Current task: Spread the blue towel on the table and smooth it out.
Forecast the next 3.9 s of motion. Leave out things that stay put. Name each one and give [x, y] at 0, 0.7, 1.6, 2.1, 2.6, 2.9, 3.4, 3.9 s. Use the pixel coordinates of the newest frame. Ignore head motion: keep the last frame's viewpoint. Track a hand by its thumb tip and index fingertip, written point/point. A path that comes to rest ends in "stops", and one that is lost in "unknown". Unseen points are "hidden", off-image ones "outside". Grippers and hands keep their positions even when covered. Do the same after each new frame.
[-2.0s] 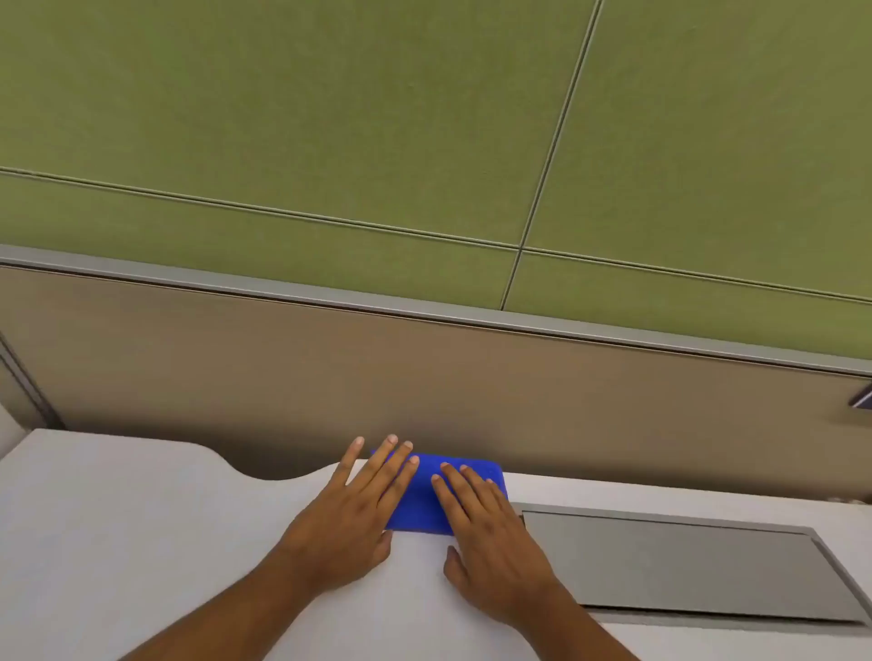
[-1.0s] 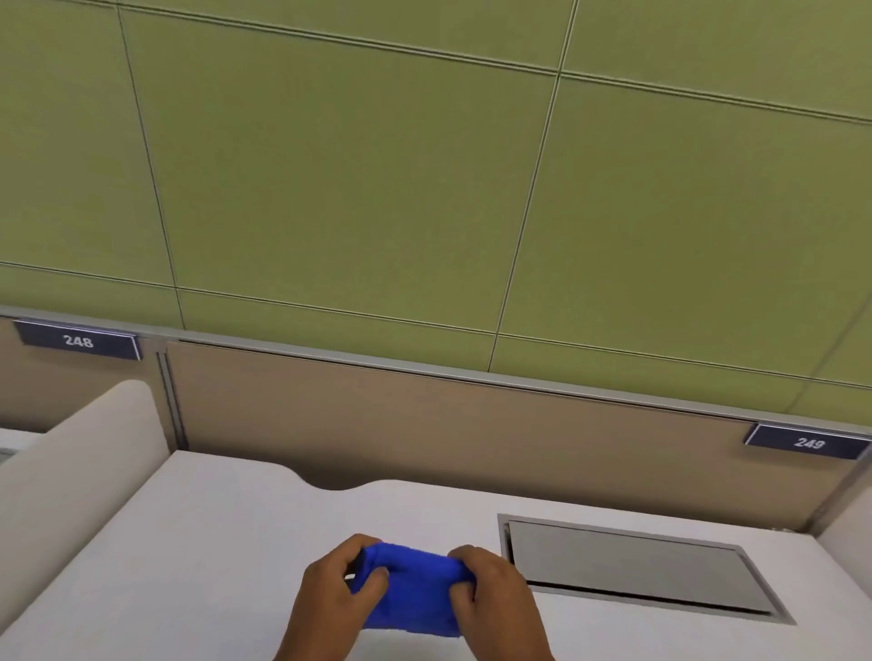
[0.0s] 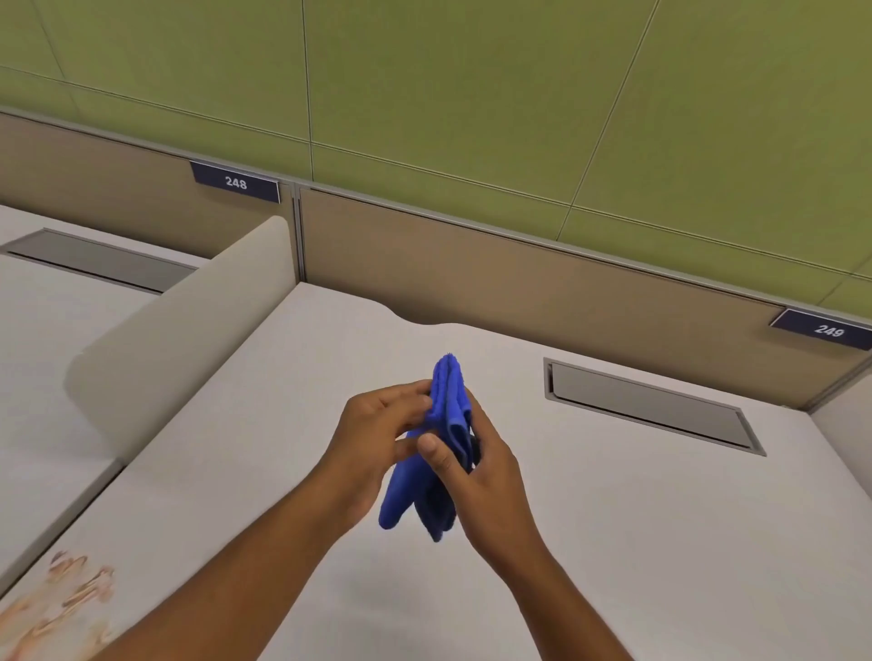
blue towel: [435, 447] [372, 427] [296, 413] [257, 429] [235, 449] [193, 487] [195, 593] [171, 627]
left hand: [427, 397]/[448, 385] [339, 362]/[360, 352] [327, 388]/[331, 362] [257, 356]/[256, 332] [179, 409]/[189, 396] [102, 476]/[98, 466] [61, 638]/[52, 624] outside
right hand: [425, 429]/[444, 384] [421, 404]/[407, 399] [328, 400]/[335, 360] [296, 376]/[313, 327] [299, 419]/[308, 409] [272, 420]/[271, 415] [234, 480]/[232, 470] [128, 586]/[121, 548]

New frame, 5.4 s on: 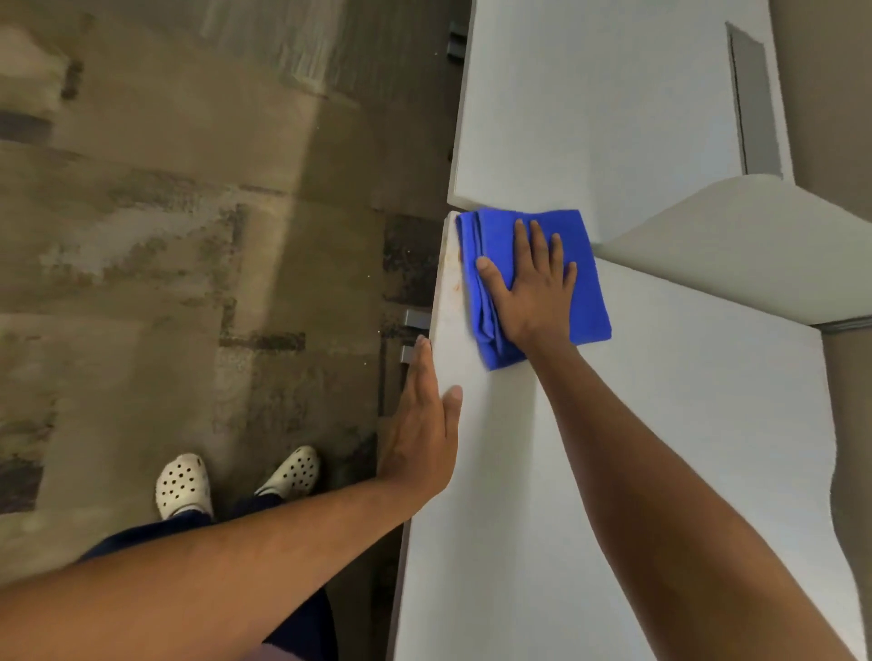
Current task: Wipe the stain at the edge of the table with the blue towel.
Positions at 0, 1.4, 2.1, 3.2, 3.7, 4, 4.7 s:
blue towel: [531, 285] [568, 331] [490, 284] [514, 334] [493, 311] [572, 337] [491, 349]
left hand: [455, 383]/[420, 334] [465, 398]/[422, 345] [479, 427]/[419, 360] [480, 432]/[416, 364] [480, 430]/[418, 361] [480, 429]/[414, 362] [471, 437]/[420, 376]
right hand: [488, 259]/[524, 226] [544, 320]/[564, 287] [447, 278]/[450, 236] [513, 338]/[519, 279] [453, 296]/[462, 248] [544, 309]/[566, 272] [447, 339]/[464, 291]

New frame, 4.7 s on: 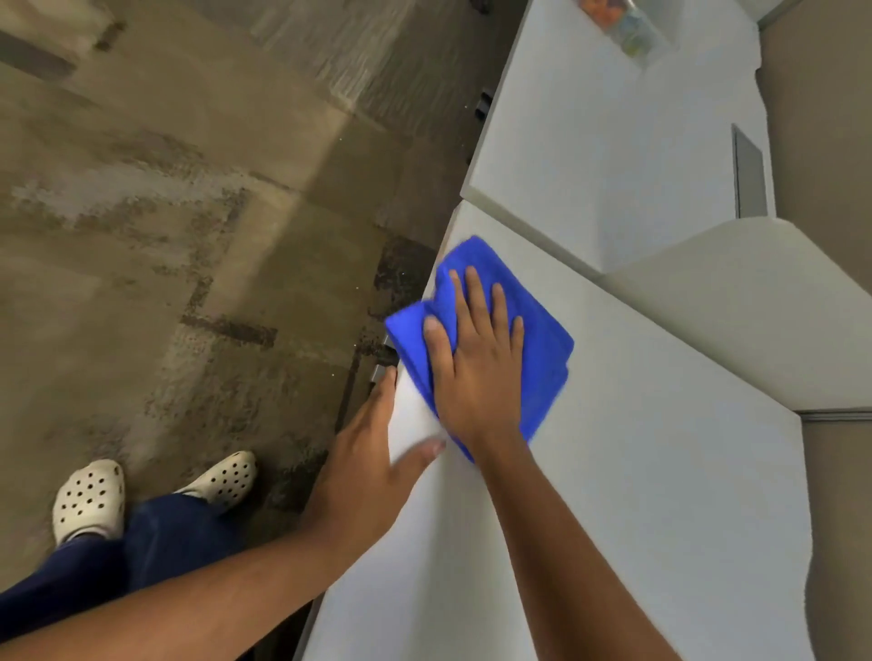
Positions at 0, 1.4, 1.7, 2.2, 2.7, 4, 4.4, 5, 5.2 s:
blue towel: [481, 343] [585, 348] [478, 313] [499, 407] [509, 261] [508, 249] [461, 241] [464, 224] [477, 230]
left hand: [441, 435]/[396, 356] [430, 442]/[394, 365] [426, 442]/[393, 369] [425, 445]/[390, 369] [431, 441]/[392, 366] [429, 441]/[378, 359] [423, 444]/[384, 365] stops
right hand: [435, 321]/[463, 277] [566, 305]/[600, 298] [430, 297]/[453, 255] [455, 393]/[489, 347] [469, 229]/[501, 206] [488, 206]/[488, 228] [427, 219]/[439, 240] [431, 202]/[455, 233] [456, 201]/[453, 222]

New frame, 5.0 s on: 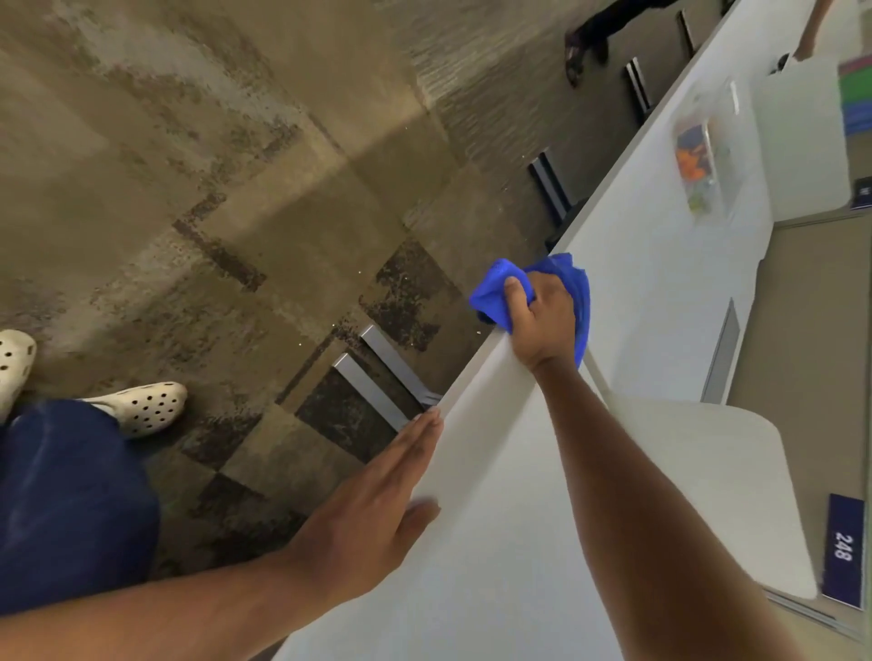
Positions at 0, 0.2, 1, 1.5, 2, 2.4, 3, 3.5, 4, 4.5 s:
blue towel: [535, 305] [545, 318] [522, 323] [525, 309] [520, 308] [467, 390] [481, 361] [540, 323] [517, 339] [560, 363]
left hand: [442, 499]/[437, 413] [444, 501]/[437, 415] [425, 501]/[454, 448] [426, 565]/[452, 524] [430, 559]/[457, 518] [430, 546]/[448, 513] [415, 611]/[459, 534] [427, 606]/[471, 530] [429, 595]/[470, 523] [428, 597]/[470, 528]
right hand: [519, 275]/[522, 307] [542, 287]/[525, 298] [509, 313]/[505, 299] [484, 311]/[506, 321] [482, 318]/[496, 321] [407, 443]/[416, 422] [428, 407]/[440, 387] [528, 309]/[550, 288] [489, 330]/[494, 303] [565, 328]/[556, 334]

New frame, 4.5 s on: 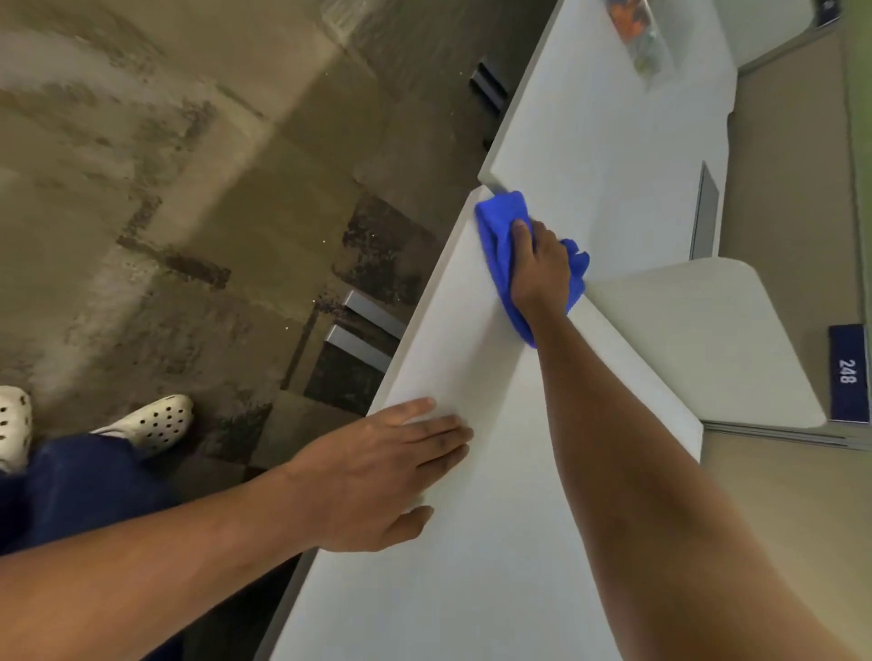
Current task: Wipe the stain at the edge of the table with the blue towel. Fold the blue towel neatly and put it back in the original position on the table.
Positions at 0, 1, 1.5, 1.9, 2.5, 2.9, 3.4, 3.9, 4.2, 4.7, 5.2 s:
blue towel: [527, 264] [469, 309] [455, 375] [458, 373] [501, 335] [523, 332] [602, 479] [554, 496] [538, 490] [532, 483] [543, 484]
left hand: [438, 508]/[467, 438] [391, 515]/[404, 507] [439, 285]/[441, 248] [484, 281]/[501, 261] [547, 266]/[559, 279] [546, 258]/[566, 259] [547, 405]/[536, 407] [546, 426]/[541, 438] [601, 526]/[598, 529] [591, 528]/[590, 532] [607, 532]/[608, 535]
right hand: [522, 227]/[518, 237] [417, 314]/[438, 269] [493, 353]/[495, 323] [511, 377]/[516, 367] [531, 361]/[541, 360] [568, 363]/[576, 366] [554, 569]/[573, 547] [533, 581]/[529, 578] [487, 561]/[489, 576] [466, 576]/[490, 576] [500, 586]/[504, 598]

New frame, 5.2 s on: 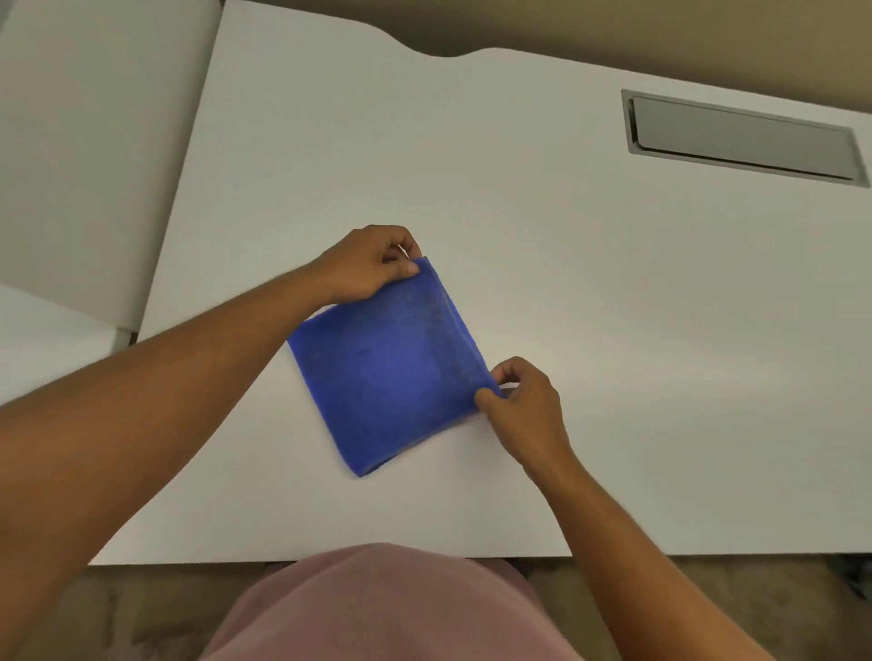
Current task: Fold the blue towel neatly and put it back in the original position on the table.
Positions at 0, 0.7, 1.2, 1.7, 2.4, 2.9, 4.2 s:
blue towel: [391, 364] [390, 367] [394, 365] [418, 406] [426, 411] [487, 316] [567, 81]
left hand: [414, 265]/[417, 266] [286, 333]/[267, 323] [285, 342]/[295, 314] [332, 465]/[346, 439] [402, 418]/[374, 373] [451, 316]/[456, 301] [541, 102]/[551, 72]
right hand: [482, 397]/[490, 393] [438, 290]/[412, 270] [430, 282]/[415, 275] [501, 357]/[481, 360] [440, 386]/[406, 362] [523, 303]/[511, 295] [589, 93]/[591, 69]

